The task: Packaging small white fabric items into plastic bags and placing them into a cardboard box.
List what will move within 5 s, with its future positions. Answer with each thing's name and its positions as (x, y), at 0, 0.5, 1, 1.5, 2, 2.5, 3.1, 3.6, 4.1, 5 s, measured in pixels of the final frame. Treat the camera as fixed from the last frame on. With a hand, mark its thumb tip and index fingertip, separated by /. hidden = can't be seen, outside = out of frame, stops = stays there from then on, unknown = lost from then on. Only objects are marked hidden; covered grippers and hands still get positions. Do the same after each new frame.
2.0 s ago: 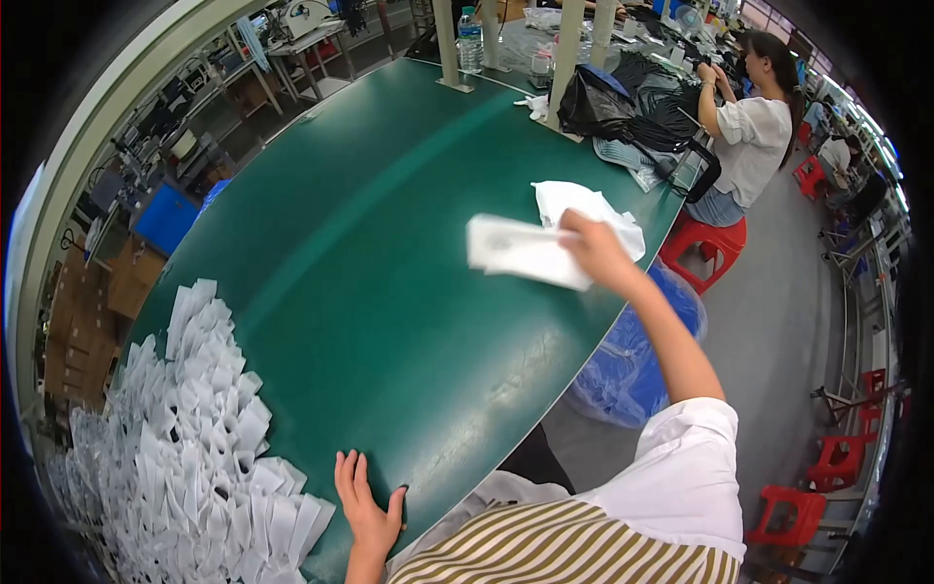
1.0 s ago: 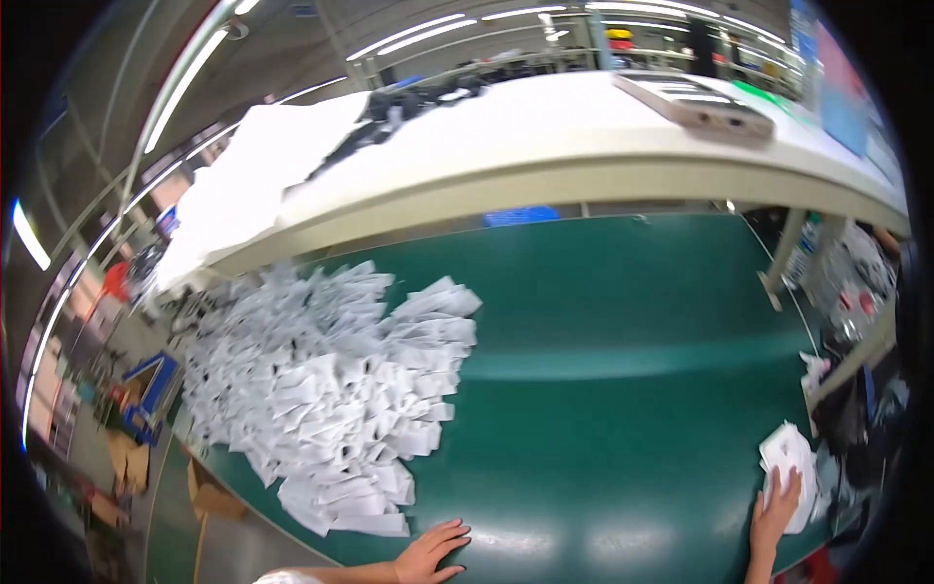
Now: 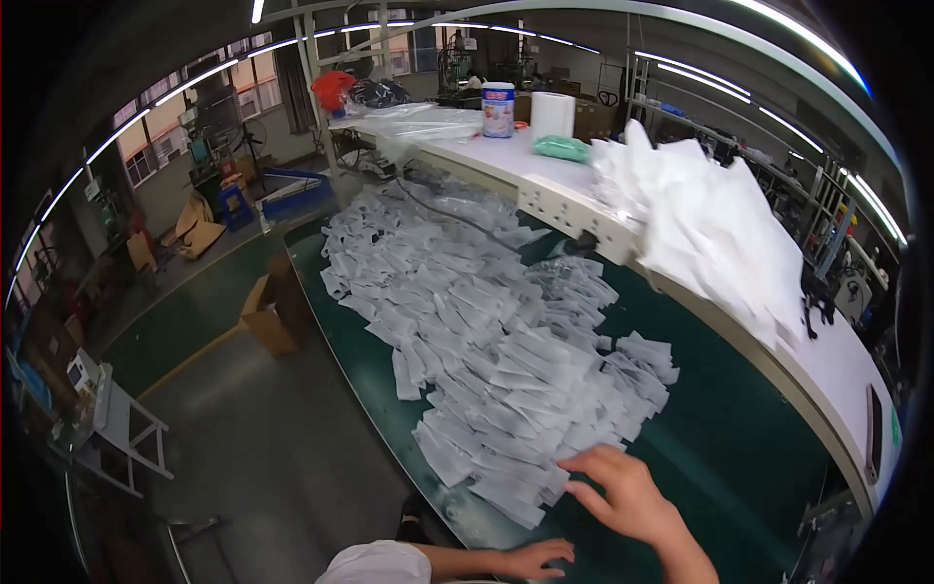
clear plastic bag: (416, 127) (416, 127) (457, 143) (448, 137) (438, 129) (390, 150) (438, 354) (457, 415) (471, 444) (549, 526)
left hand: (562, 574)/(570, 560) (374, 472)/(378, 481) (373, 438)/(378, 447) (373, 435)/(376, 446) (357, 416)/(357, 427) (340, 256)/(385, 269) (440, 337)/(456, 338) (452, 413)/(474, 422) (461, 439)/(487, 446) (537, 537)/(553, 529)
right hand: (572, 489)/(569, 467) (440, 110)/(450, 110) (484, 123)/(492, 122) (466, 105)/(471, 105) (460, 102)/(466, 102) (392, 191)/(380, 181) (523, 507)/(526, 505) outside outside outside

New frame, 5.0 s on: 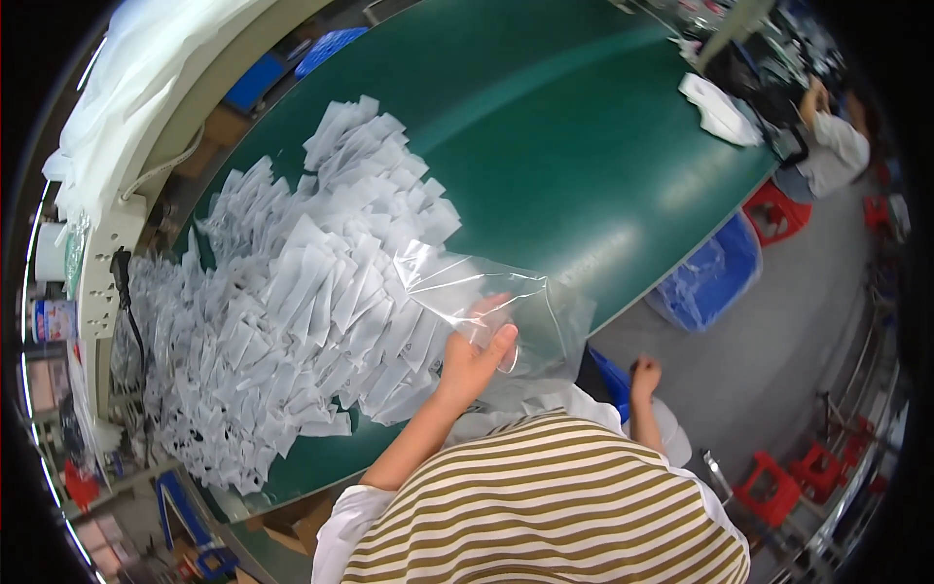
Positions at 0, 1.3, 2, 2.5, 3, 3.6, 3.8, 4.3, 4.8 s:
clear plastic bag: (504, 307) (495, 309) (562, 163) (585, 137) stops
stack of small white fabric sleeves: hidden hidden hidden (470, 338) (471, 347) (504, 350) (503, 360) (503, 355) (499, 345)
left hand: (514, 332)/(508, 301) (423, 311)/(433, 316) (607, 210)/(610, 186) (606, 203)/(591, 172) (516, 362)/(489, 352) (506, 363)/(495, 346) (505, 370)/(494, 357) (508, 368)/(498, 353) (506, 368)/(492, 348)
right hand: (646, 345)/(643, 354) (582, 277)/(586, 280) (566, 188)/(556, 148) (625, 228)/(612, 216) (503, 319)/(493, 314) (465, 314)/(443, 309) (490, 313)/(468, 309) (485, 313)/(469, 307) (526, 308)/(525, 301)

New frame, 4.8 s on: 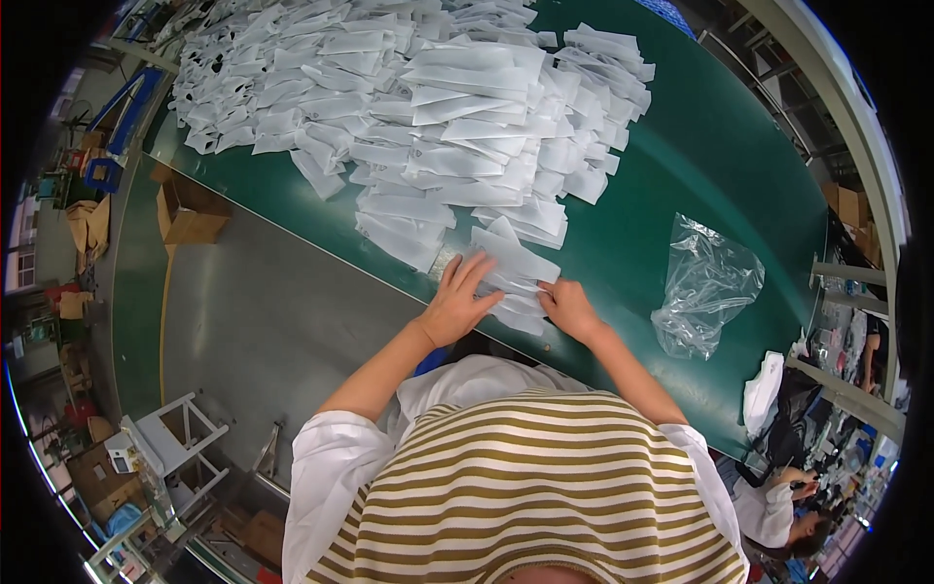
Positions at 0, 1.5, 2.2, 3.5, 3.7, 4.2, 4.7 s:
clear plastic bag: (703, 283) (703, 283) (703, 283) (708, 292) (694, 313) (701, 326) (702, 315)
stack of small white fabric sleeves: (514, 296) (512, 297) (668, 362) (705, 323) (712, 330) (730, 289) (732, 302)
left hand: (483, 311)/(499, 289) (482, 318)/(504, 281) (626, 309)/(628, 280) (705, 363)/(725, 367) (666, 390)/(689, 392) (671, 409)/(697, 403) (599, 341)/(609, 319)
right hand: (542, 299)/(545, 294) (499, 327)/(517, 269) (627, 369)/(669, 351) (672, 329)/(696, 328) (686, 323)/(704, 315) (702, 298)/(739, 294) (696, 356)/(715, 349)

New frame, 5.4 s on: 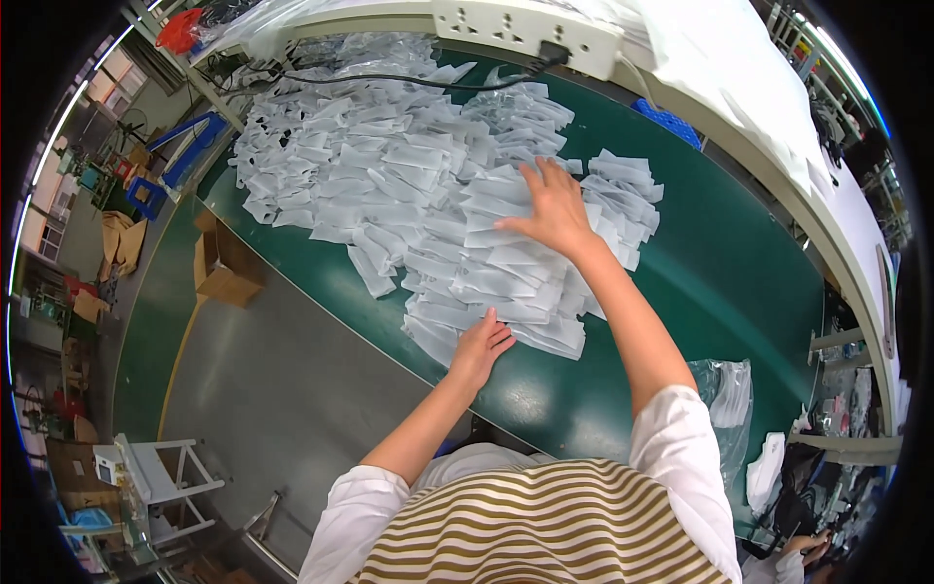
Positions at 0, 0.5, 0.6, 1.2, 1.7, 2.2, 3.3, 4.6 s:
left hand: (491, 311)/(499, 317) (488, 280)/(504, 293) (488, 285)/(505, 295) (491, 364)/(514, 354) (550, 320)/(570, 335) (545, 400)/(546, 404) (571, 446)/(578, 431) (584, 441)/(590, 427)
right hand: (505, 228)/(530, 168) (485, 269)/(507, 227) (484, 286)/(502, 242) (508, 385)/(513, 345) (563, 341)/(571, 296) (591, 379)/(601, 348) (629, 394)/(638, 378) (620, 436)/(623, 425)

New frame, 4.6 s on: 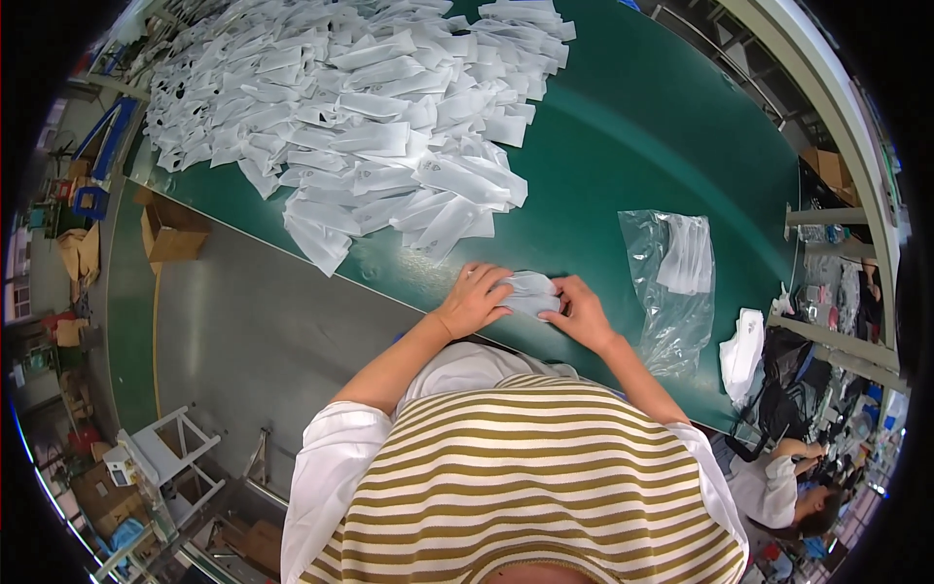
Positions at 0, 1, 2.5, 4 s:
stack of small white fabric sleeves: (528, 295) (493, 305) (476, 290) (666, 406)
left hand: (507, 310)/(509, 293) (473, 316)/(482, 290) (460, 310)/(467, 266) (626, 364)/(637, 345)
right hand: (551, 303)/(553, 290) (495, 253)/(484, 233) (501, 247)/(501, 229) (635, 416)/(666, 393)

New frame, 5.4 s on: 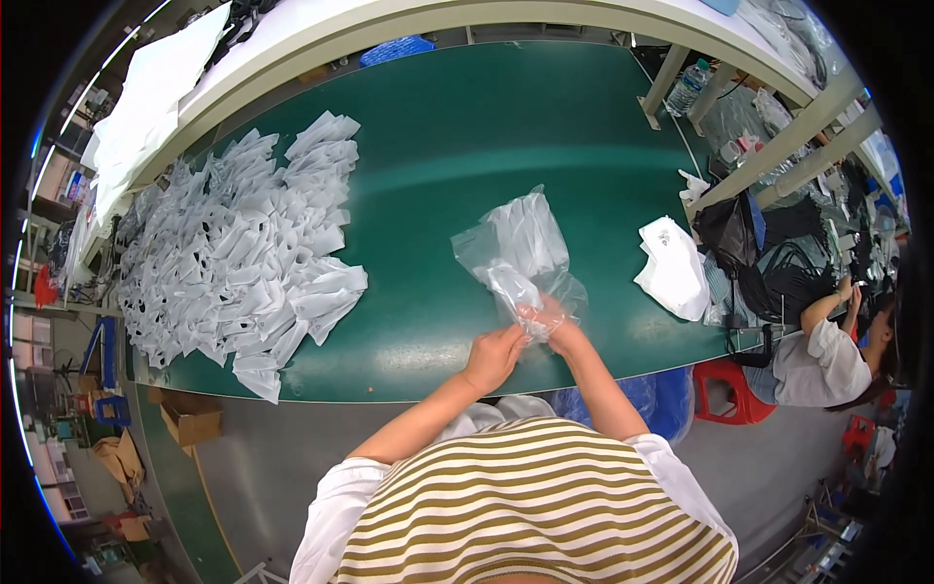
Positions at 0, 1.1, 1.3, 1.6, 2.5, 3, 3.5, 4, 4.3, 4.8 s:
stack of small white fabric sleeves: (517, 289) (465, 253) stops
stack of small white fabric sleeves: hidden hidden hidden hidden (387, 366) (409, 361) (416, 370) (397, 371) (386, 363) (386, 357)
left hand: (525, 338)/(518, 341) (440, 357)/(437, 359) (400, 364)/(398, 366) (369, 366)/(363, 359) (375, 375)/(374, 366) (389, 377)/(392, 361) (398, 381)/(401, 366) (386, 390)/(380, 359) (381, 387)/(371, 353) (380, 371)/(366, 334)
right hand: (518, 307)/(516, 291) (539, 372)/(542, 368) (418, 337)/(411, 318) (368, 308)/(361, 295) (407, 316)/(404, 313) (422, 321)/(423, 311) (436, 359)/(434, 349) (386, 322)/(378, 313) (373, 309)/(361, 303) (398, 318)/(391, 308)

